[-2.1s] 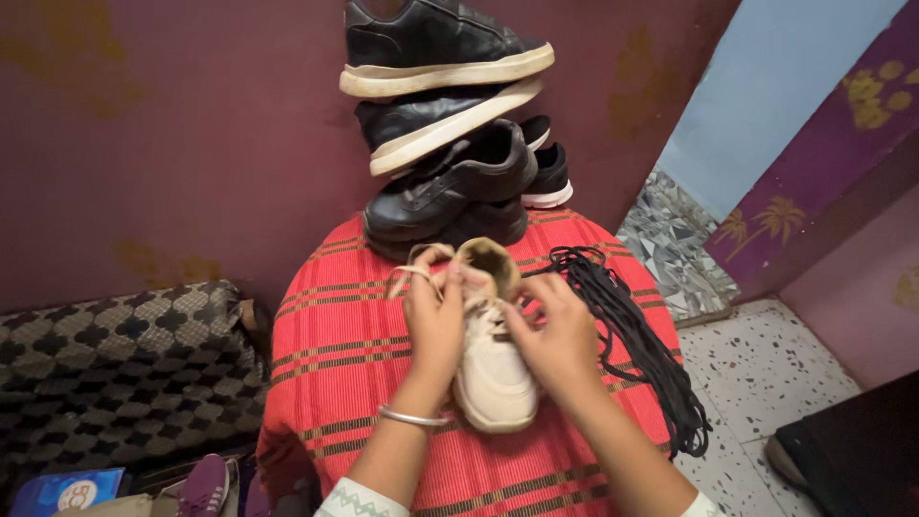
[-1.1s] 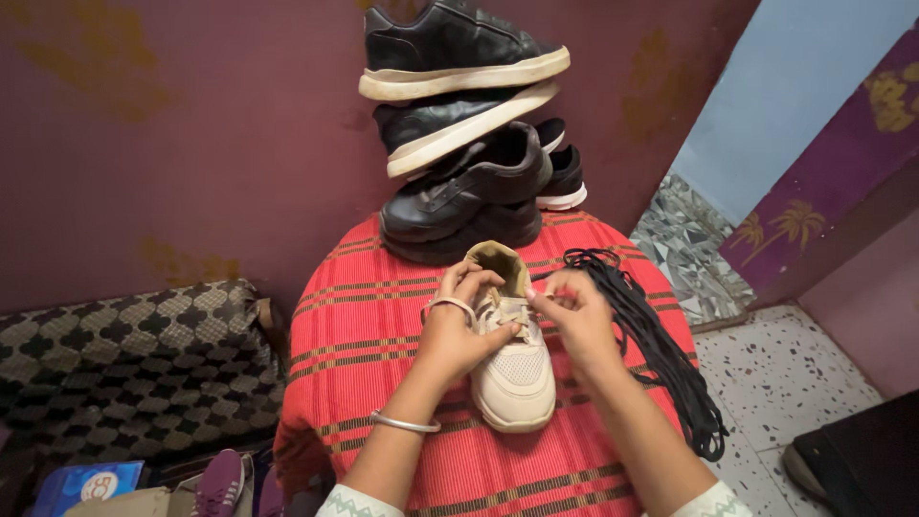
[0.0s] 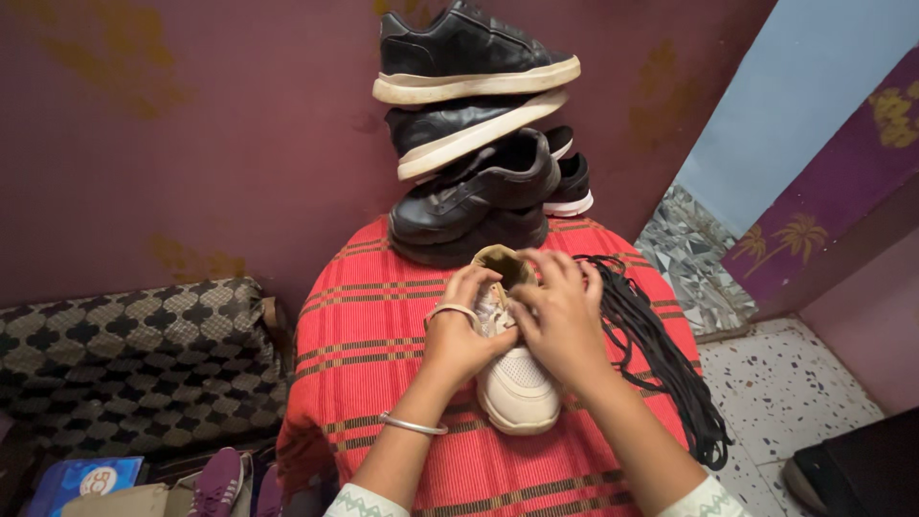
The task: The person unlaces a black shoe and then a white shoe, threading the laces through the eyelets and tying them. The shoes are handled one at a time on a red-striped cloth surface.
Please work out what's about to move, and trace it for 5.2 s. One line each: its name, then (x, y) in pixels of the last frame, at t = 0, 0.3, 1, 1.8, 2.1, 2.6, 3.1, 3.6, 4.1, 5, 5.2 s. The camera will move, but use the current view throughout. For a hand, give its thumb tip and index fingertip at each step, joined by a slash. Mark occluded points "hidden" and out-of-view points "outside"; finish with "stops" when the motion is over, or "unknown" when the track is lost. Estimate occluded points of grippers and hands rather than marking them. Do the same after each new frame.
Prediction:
cream shoelace: (492, 312) (508, 315) (504, 314) (490, 314) (428, 331) (478, 307) (424, 334) (456, 313) (499, 316) (502, 310) (511, 312)
left hand: (515, 328)/(496, 275) (513, 327)/(482, 277) (497, 303)/(472, 320) (469, 312)/(485, 296) (516, 312)/(510, 301) (428, 279)/(431, 270) (502, 311)/(502, 305) (366, 247)/(373, 239) (510, 331)/(517, 286) (501, 335)/(493, 277) (502, 337)/(496, 280)
right hand: (520, 309)/(519, 293) (573, 274)/(568, 279) (530, 322)/(523, 300) (531, 311)/(528, 300) (544, 317)/(522, 296) (530, 313)/(531, 304) (527, 309)/(522, 304) (534, 307)/(540, 300) (500, 326)/(505, 323) (517, 294)/(511, 287) (525, 297)/(523, 288)

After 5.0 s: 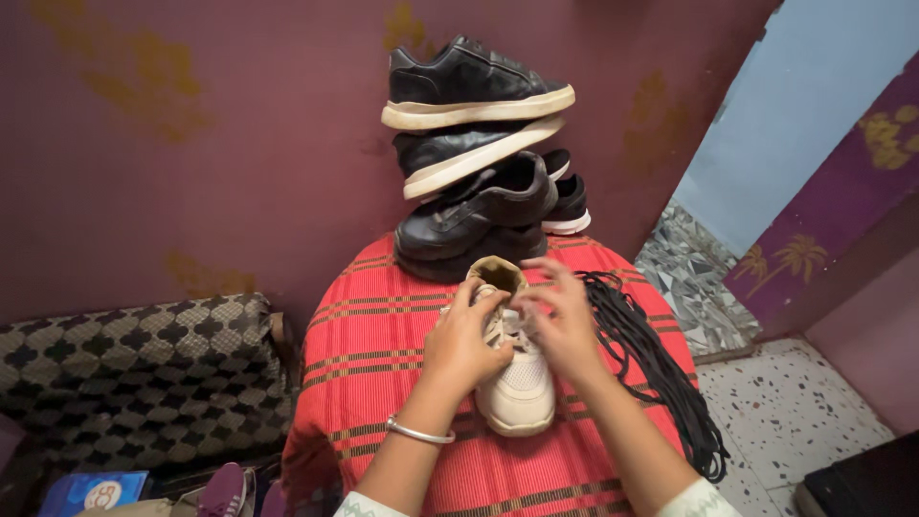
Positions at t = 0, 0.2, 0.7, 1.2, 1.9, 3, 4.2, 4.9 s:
cream shoelace: (511, 325) (520, 327) (503, 326) (538, 328) (550, 327) (516, 323) (502, 327) (512, 329)
left hand: (510, 348)/(504, 293) (511, 350)/(506, 296) (513, 346)/(506, 297) (509, 351)/(504, 298) (513, 351)/(506, 297) (511, 344)/(505, 296) (490, 341)/(496, 348) (508, 334)/(507, 337)
right hand: (526, 309)/(520, 302) (534, 312)/(532, 303) (507, 329)/(506, 321) (588, 327)/(589, 285) (605, 302)/(608, 303) (541, 314)/(535, 317) (517, 324)/(526, 285) (533, 315)/(538, 289)

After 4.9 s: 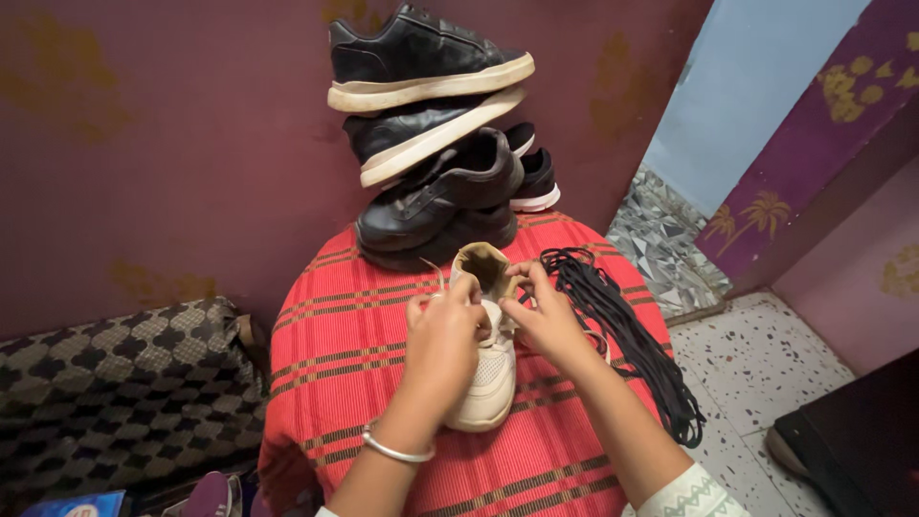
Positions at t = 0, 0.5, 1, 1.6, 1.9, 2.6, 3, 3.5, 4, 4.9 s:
cream shoelace: (487, 322) (489, 319) (481, 321) (482, 324) (507, 323) (521, 320) (469, 324) (494, 326) (505, 320) (477, 314)
left hand: (483, 327)/(481, 330) (464, 324)/(465, 323) (467, 328)/(477, 295) (475, 338)/(465, 296) (482, 337)/(473, 299) (475, 338)/(457, 298) (474, 338)/(456, 291) (472, 334)/(458, 294) (460, 328)/(454, 314) (455, 315)/(452, 280)
right hand: (507, 304)/(511, 277) (516, 300)/(517, 278) (492, 326)/(493, 313) (497, 319)/(494, 321) (538, 299)/(518, 275) (569, 295)/(560, 277) (475, 332)/(473, 314) (512, 305)/(502, 313) (527, 301)/(527, 292) (499, 298)/(510, 272)

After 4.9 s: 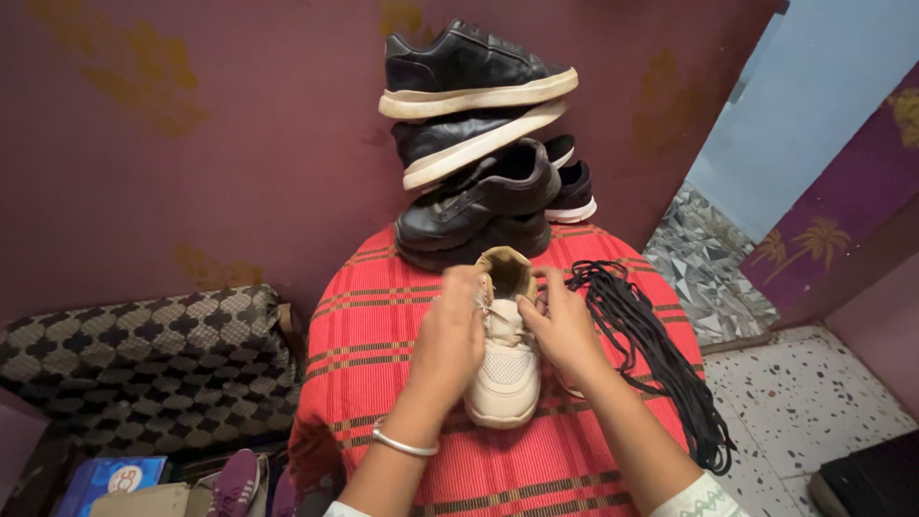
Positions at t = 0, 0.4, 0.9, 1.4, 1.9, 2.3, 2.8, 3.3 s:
cream shoelace: (497, 316) (515, 331) (507, 322) (506, 328) (475, 308) (521, 339) (508, 333) (499, 324)
left hand: (475, 316)/(474, 282) (505, 331)/(501, 332) (481, 315)/(485, 301) (495, 333)/(502, 332) (416, 260)/(411, 256) (502, 336)/(513, 298) (492, 329)/(500, 323) (468, 309)/(477, 275)

